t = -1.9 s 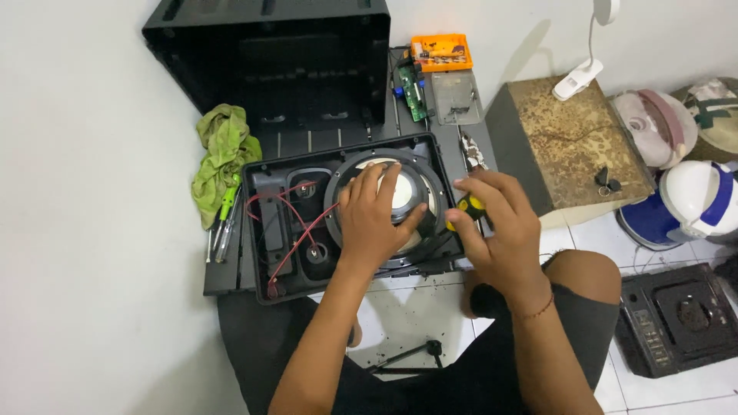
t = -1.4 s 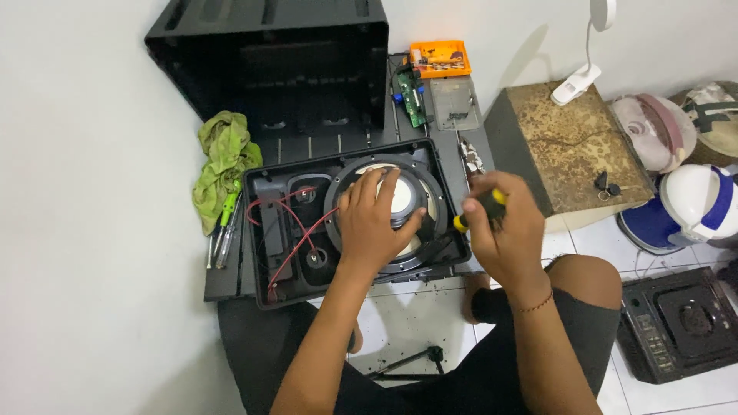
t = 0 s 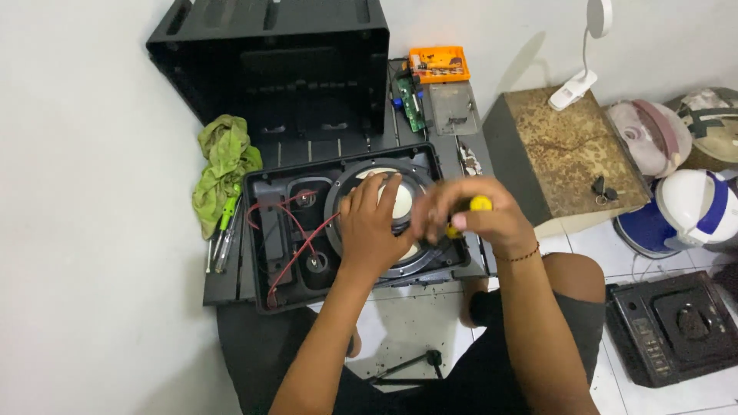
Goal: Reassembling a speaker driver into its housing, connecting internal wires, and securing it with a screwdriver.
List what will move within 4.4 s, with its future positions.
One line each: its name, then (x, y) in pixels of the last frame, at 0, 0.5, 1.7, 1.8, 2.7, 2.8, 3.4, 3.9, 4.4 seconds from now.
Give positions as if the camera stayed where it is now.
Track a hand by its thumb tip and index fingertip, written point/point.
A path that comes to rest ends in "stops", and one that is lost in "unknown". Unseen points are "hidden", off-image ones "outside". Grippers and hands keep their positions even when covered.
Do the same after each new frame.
right hand: (449, 224)/(435, 224) (455, 194)/(435, 184) (502, 171)/(480, 209) (503, 180)/(478, 205) (461, 213)/(431, 172) (478, 204)/(461, 230) (462, 217)/(433, 226) (467, 190)/(456, 200) (473, 173)/(466, 211)

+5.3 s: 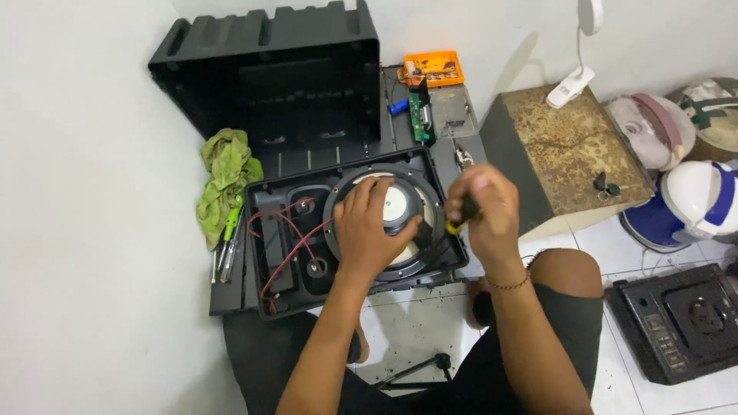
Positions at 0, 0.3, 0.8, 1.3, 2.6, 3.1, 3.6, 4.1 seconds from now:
yellow and black screwdriver: (462, 217) (461, 232) (461, 234) (469, 229) (470, 229) (475, 228) (510, 215) (450, 220)
right hand: (478, 171)/(460, 194) (480, 212)/(483, 232) (475, 187)/(467, 228) (463, 210)/(457, 227) (460, 196)/(469, 225) (467, 193)/(473, 227) (485, 204)/(489, 220) (432, 248)/(452, 225)

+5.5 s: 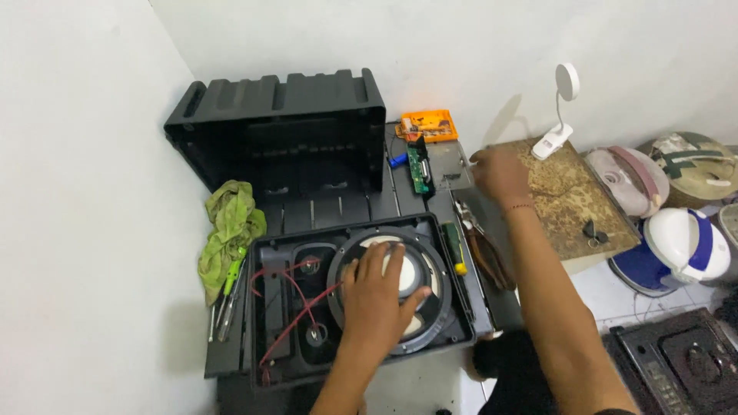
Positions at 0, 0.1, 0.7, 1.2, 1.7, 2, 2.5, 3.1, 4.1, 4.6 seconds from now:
small screw: hidden hidden hidden (477, 174) (446, 203) (432, 212) (413, 231) stops
left hand: (427, 290)/(401, 248) (425, 291)/(400, 248) (420, 288)/(394, 244) (418, 294)/(394, 251) (428, 314)/(398, 262) (422, 311)/(393, 255) (418, 326)/(391, 255) stops
right hand: (478, 167)/(473, 164) (473, 164)/(471, 159) (460, 164)/(462, 162) (482, 166)/(482, 169) (449, 201)/(446, 201) (434, 214)/(431, 210) (423, 235)/(416, 228) (417, 236)/(409, 231) (414, 234)/(413, 232) (449, 224)/(459, 223)

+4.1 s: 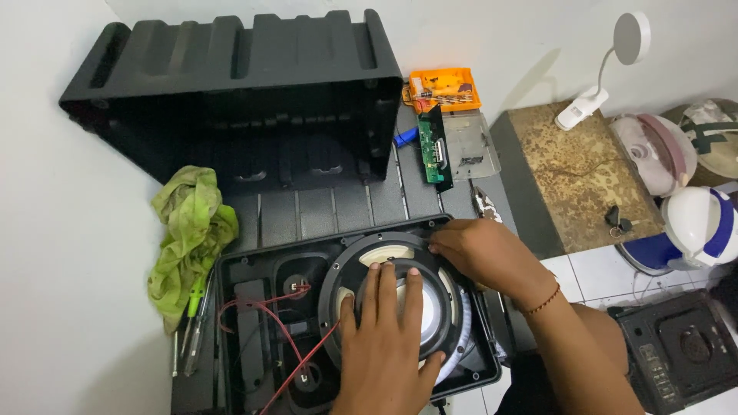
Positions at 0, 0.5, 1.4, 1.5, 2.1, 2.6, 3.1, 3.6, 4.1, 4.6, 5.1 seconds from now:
yellow and black screwdriver: (478, 270) (478, 270) (546, 201) (525, 211) (500, 209) (504, 207) (503, 205) (497, 215) (496, 227) stops
right hand: (438, 251)/(435, 245) (477, 233)/(488, 230) (548, 189)/(586, 136) (512, 203)/(549, 151) (487, 204)/(512, 154) (493, 200)/(521, 152) (491, 201)/(515, 152) (477, 213)/(503, 163) (484, 224)/(490, 175) (497, 218)/(486, 181) (492, 223)/(480, 184)

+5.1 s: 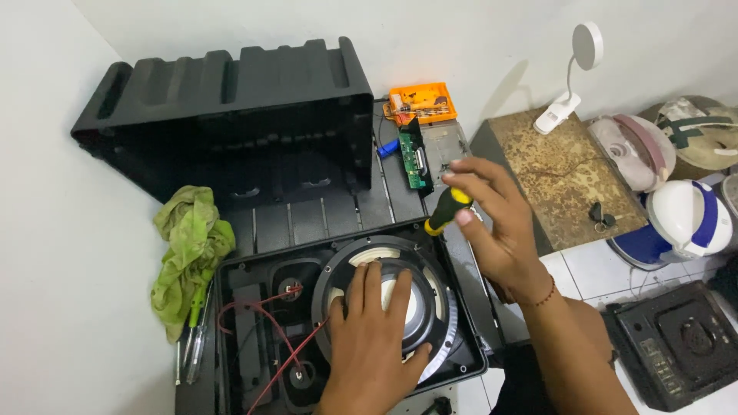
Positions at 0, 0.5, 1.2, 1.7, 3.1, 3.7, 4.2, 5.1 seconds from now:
right hand: (457, 213)/(444, 181) (449, 210)/(442, 180) (426, 220)/(433, 186) (433, 215)/(446, 178) (434, 216)/(431, 186) (439, 215)/(442, 189) (449, 230)/(438, 206) (432, 236)/(438, 175)

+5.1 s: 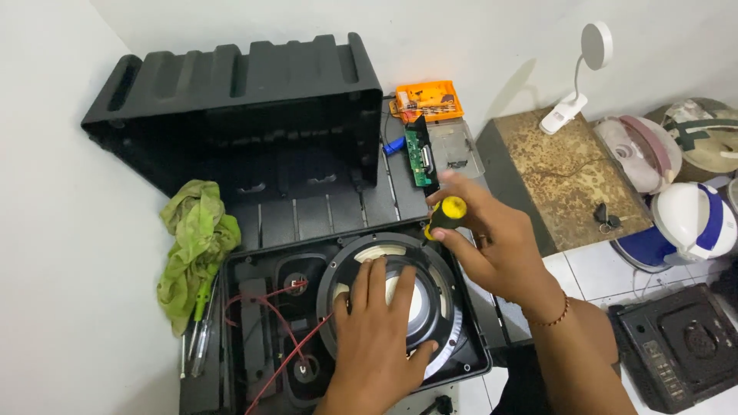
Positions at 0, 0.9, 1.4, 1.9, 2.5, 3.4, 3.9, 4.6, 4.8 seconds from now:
yellow and black screwdriver: (443, 220) (445, 216) (457, 224) (458, 225) (456, 235) (456, 235) (456, 235) (456, 235) hidden
small screw: hidden hidden hidden hidden hidden (471, 145) (507, 140) (484, 215) (483, 219)
left hand: (430, 349)/(408, 272) (429, 347)/(406, 272) (432, 343)/(412, 266) (438, 365)/(412, 280) (434, 376)/(420, 290) (438, 368)/(422, 289) (322, 330)/(297, 284) (416, 332)/(404, 263) (419, 314)/(405, 256)
right hand: (436, 234)/(443, 173) (428, 248)/(445, 207) (451, 221)/(457, 200) (454, 225)/(453, 202) (492, 151)/(492, 142) (481, 155)/(476, 147) (511, 145)/(512, 148) (491, 214)/(485, 214) (490, 217)/(487, 216)

